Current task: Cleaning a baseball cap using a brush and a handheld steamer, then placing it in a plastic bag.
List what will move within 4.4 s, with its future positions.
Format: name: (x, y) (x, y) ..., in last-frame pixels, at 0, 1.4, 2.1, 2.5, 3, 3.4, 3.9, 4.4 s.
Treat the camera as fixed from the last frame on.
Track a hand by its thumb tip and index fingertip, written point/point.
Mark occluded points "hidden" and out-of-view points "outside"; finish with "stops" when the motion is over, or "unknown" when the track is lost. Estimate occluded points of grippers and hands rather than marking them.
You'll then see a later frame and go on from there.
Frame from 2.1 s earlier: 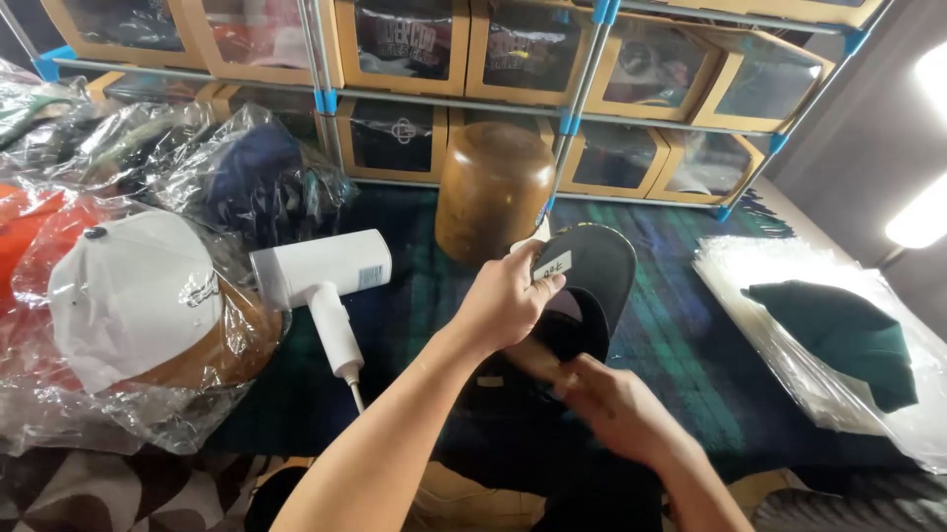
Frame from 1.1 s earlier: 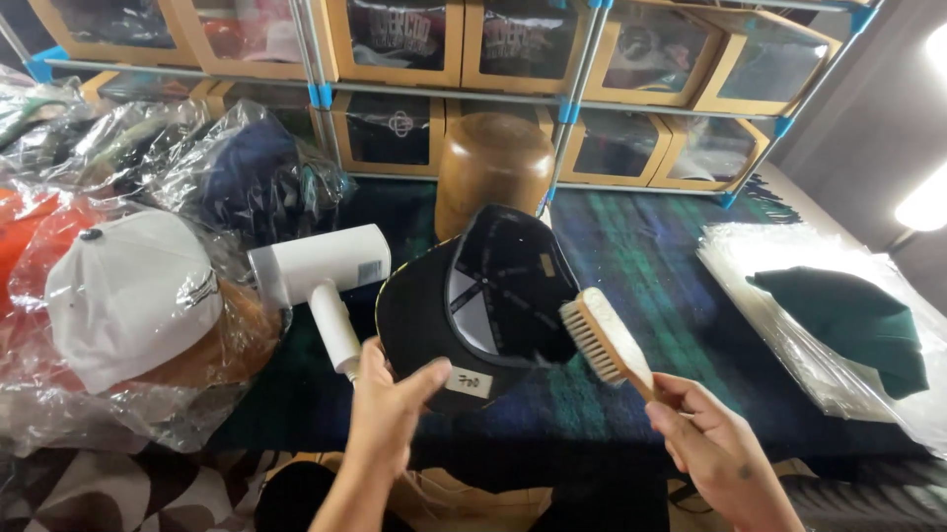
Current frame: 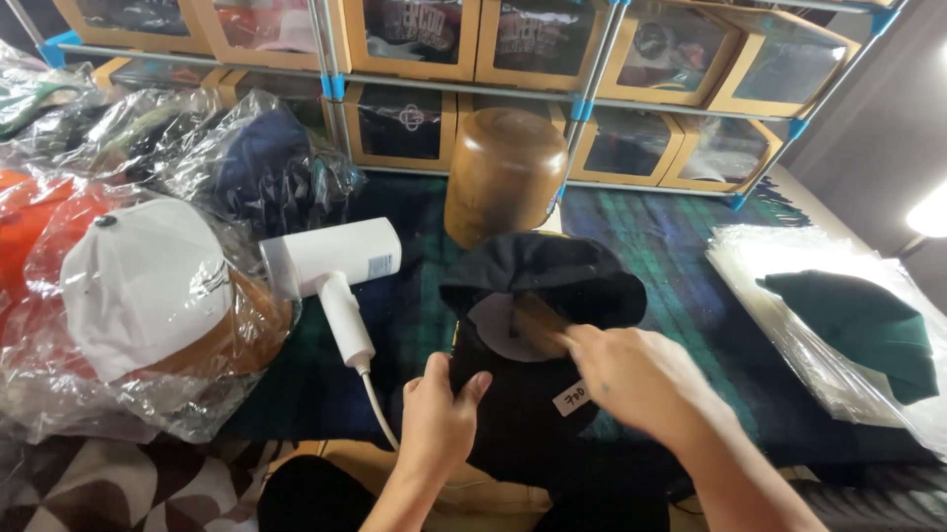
black baseball cap with yellow print: (533, 337) (517, 312) (532, 327) (525, 327) (530, 323) (527, 316) (558, 330) (549, 311)
wooden brush: (547, 325) (502, 329) (547, 309) (557, 327) (552, 298) (513, 337) (585, 311) (556, 327)
left hand: (482, 375)/(457, 387) (486, 372)/(465, 383) (486, 374)/(465, 390) (488, 376)/(458, 392) (485, 372)/(467, 384) (478, 374)/(461, 389) (492, 356)/(477, 334) (503, 282)/(510, 247)
right hand: (571, 348)/(579, 356) (523, 334)/(544, 345) (586, 319)/(584, 326) (603, 332)/(598, 342) (596, 311)/(598, 318) (544, 351)/(550, 362) (613, 334)/(607, 332) (586, 359)/(586, 348)

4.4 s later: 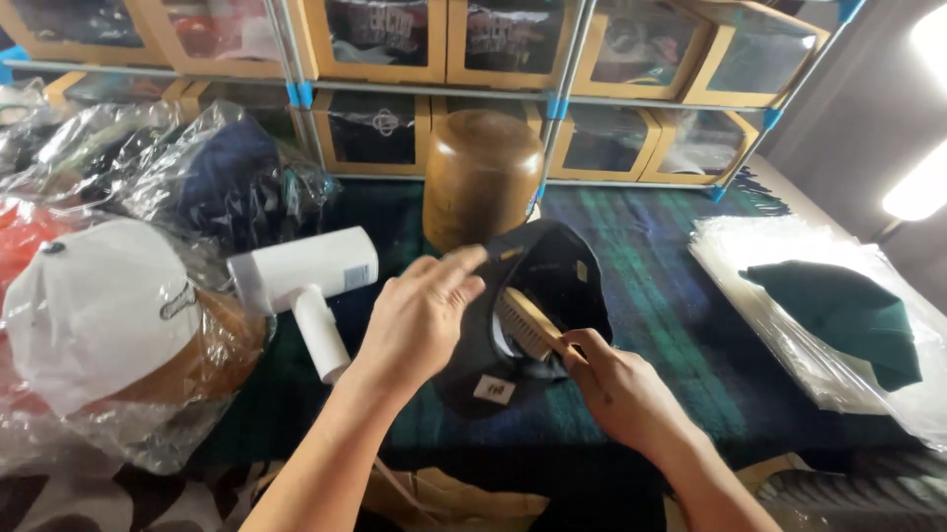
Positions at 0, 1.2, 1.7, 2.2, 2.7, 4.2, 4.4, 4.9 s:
black baseball cap with yellow print: (525, 313) (502, 321) (468, 327) (506, 313) (483, 322) (483, 341) (480, 340) (471, 333)
wooden brush: (536, 328) (563, 321) (522, 353) (496, 360) (556, 307) (481, 324) (491, 340) (492, 335)
left hand: (477, 286)/(482, 250) (440, 328)/(434, 291) (405, 357)/(399, 312) (455, 350)/(451, 335) (437, 385)/(416, 343) (453, 410)/(440, 388) stops
right hand: (566, 359)/(567, 348) (586, 358)/(580, 326) (562, 387)/(542, 360) (523, 395)/(508, 363) (590, 341)/(582, 319) (516, 337)/(501, 340) (523, 347)/(530, 356) (535, 345)/(529, 343)

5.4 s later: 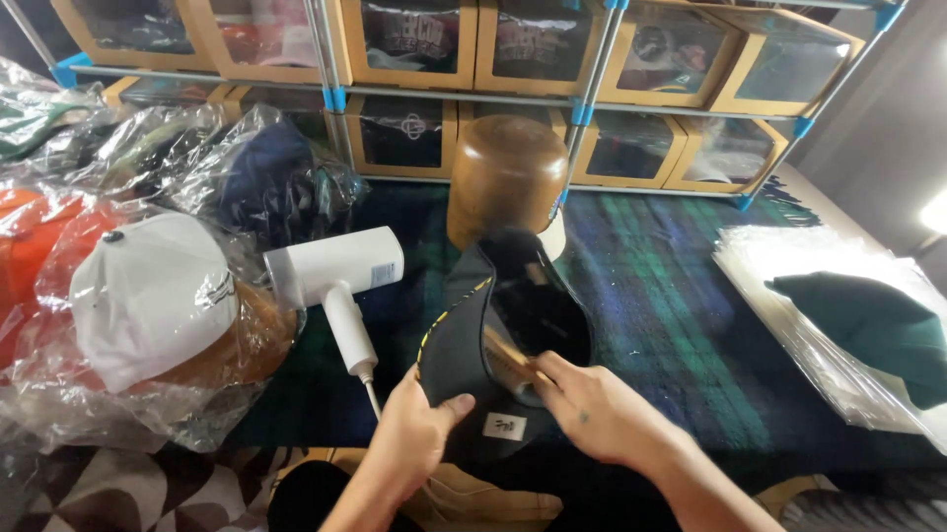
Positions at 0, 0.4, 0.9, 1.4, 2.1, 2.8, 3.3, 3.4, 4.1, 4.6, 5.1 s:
black baseball cap with yellow print: (503, 340) (522, 332) (526, 319) (515, 325) (537, 303) (504, 308) (529, 305) (512, 299) (572, 300) (558, 306) (577, 295)
wooden brush: (513, 362) (563, 341) (535, 347) (574, 351) (568, 325) (587, 310) (503, 367) (557, 343) (550, 319) (546, 328) (580, 344)
left hand: (471, 400)/(463, 350) (463, 350)/(444, 332) (477, 330)/(467, 296) (433, 351)/(410, 317) (499, 332)/(506, 326) (452, 310)/(452, 299) (476, 323)/(481, 330) (459, 323)/(466, 303) (538, 266)/(538, 273) (534, 277)/(527, 276) (592, 241)/(584, 247)
right hand: (536, 380)/(541, 393) (594, 372)/(577, 358) (570, 393)/(554, 367) (605, 387)/(599, 356) (598, 375)/(592, 346) (603, 351)/(598, 320) (533, 410)/(519, 368) (597, 394)/(584, 368) (579, 359)/(571, 323) (579, 356)/(574, 354) (630, 406)/(613, 361)

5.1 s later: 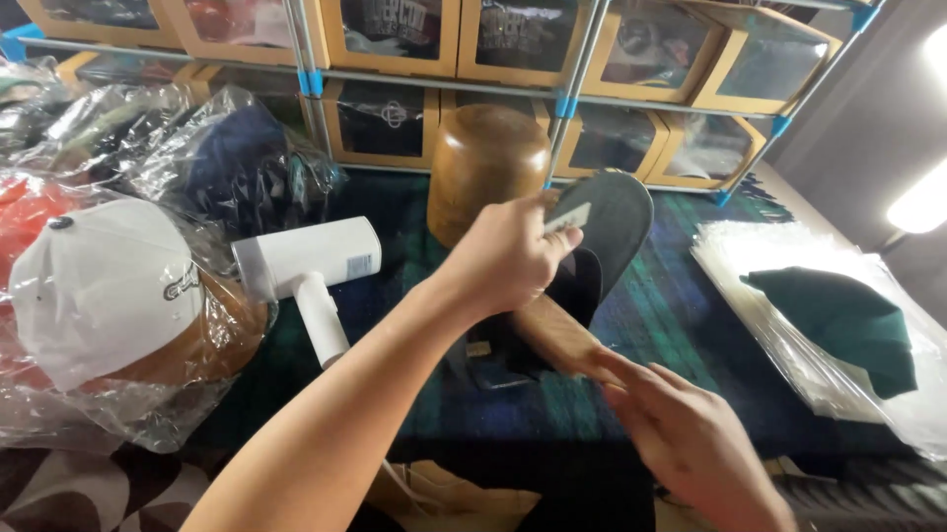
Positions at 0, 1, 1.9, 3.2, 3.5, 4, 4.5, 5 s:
black baseball cap with yellow print: (559, 288) (521, 302) (504, 320) (497, 323) (495, 311) (517, 319) (500, 316) (505, 290)
wooden brush: (562, 338) (554, 337) (528, 235) (581, 242) (474, 391) (540, 311) (572, 344) (651, 307)
left hand: (575, 233)/(567, 240) (527, 248)/(533, 244) (466, 339)/(460, 311) (460, 369)/(430, 350) (402, 358)/(409, 369) (482, 394)/(456, 338) (459, 383)/(436, 356) (463, 370)/(495, 364)
right hand: (611, 401)/(595, 355) (578, 388)/(572, 357) (552, 288)/(565, 249) (597, 299)/(604, 267) (522, 424)/(508, 387) (568, 358)/(557, 331) (608, 391)/(598, 354) (649, 334)/(647, 318)

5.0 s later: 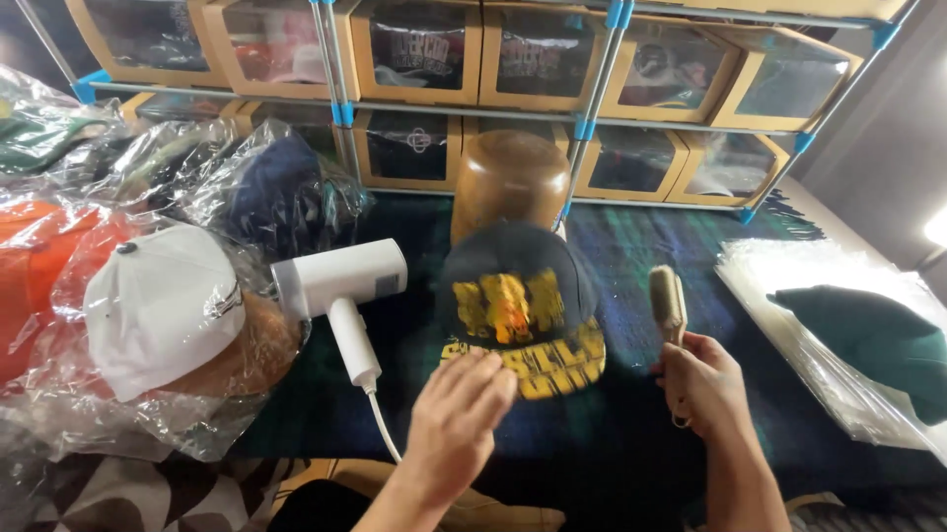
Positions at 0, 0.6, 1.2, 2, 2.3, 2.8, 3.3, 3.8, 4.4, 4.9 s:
black baseball cap with yellow print: (518, 307) (516, 345) (534, 283) (484, 199) (468, 273) (496, 306) (496, 306) (496, 306) (507, 321) (509, 322)
wooden brush: (670, 325) (655, 319) (652, 318) stops
white cardboard cap insert: hidden (553, 252) (553, 252) (553, 252) (553, 252) (604, 226) (513, 320) (498, 313) (512, 328) (518, 317)
left hand: (481, 385)/(512, 379) (445, 296)/(425, 304) (467, 237)/(468, 192) (496, 371)/(490, 330) (464, 356)/(434, 342) (475, 389)/(434, 338) (471, 386)/(432, 349) (457, 337)/(474, 281) (472, 311)/(476, 301) (475, 320)/(470, 302)
right hand: (668, 351)/(667, 336) (617, 325)/(623, 319) (589, 263)/(576, 238) (533, 229)/(507, 204) (542, 275)/(585, 219) (630, 255)/(640, 232) (604, 306)/(580, 275) (555, 299)/(543, 290) (551, 318)/(538, 296) (474, 385)/(491, 369)

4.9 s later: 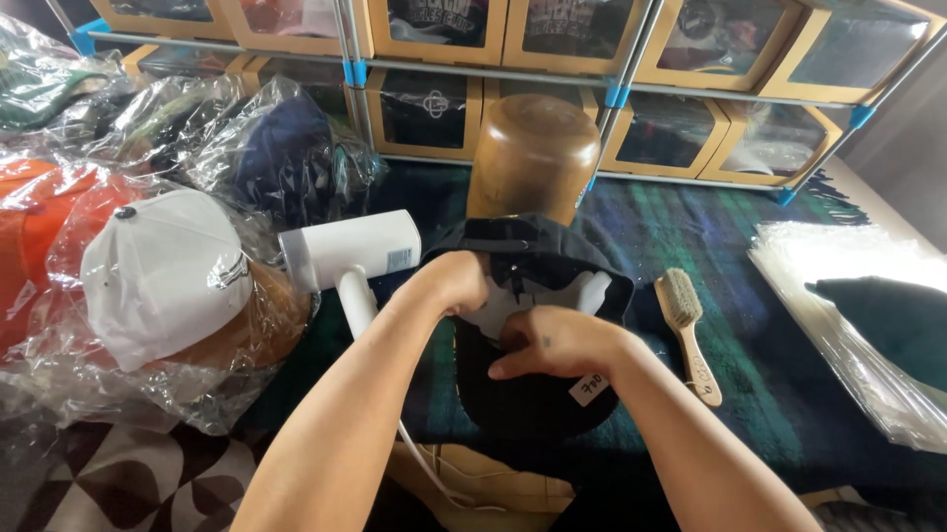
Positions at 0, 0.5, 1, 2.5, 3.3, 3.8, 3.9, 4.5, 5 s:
black baseball cap with yellow print: (533, 322) (529, 329) (528, 328) (522, 330) (534, 343) (524, 346) (524, 345) (513, 338) hidden
white cardboard cap insert: (536, 303) (562, 300) (568, 300) (538, 321) (547, 336) (547, 337) (547, 336) (528, 322) hidden
left hand: (489, 304)/(484, 284) (481, 300)/(485, 283) (482, 304)/(483, 300) (520, 294)/(511, 303) (547, 421)/(513, 365) (535, 426)/(497, 369) (536, 422)/(499, 368) (533, 375)/(515, 371) (520, 397)/(513, 374)
right hand: (486, 374)/(505, 355) (475, 357)/(487, 342) (486, 360)/(482, 334) (562, 344)/(585, 335) (555, 344)/(588, 334) (547, 412)/(583, 359) (549, 412)/(583, 359) (589, 320)/(580, 278) (532, 272)/(504, 252)

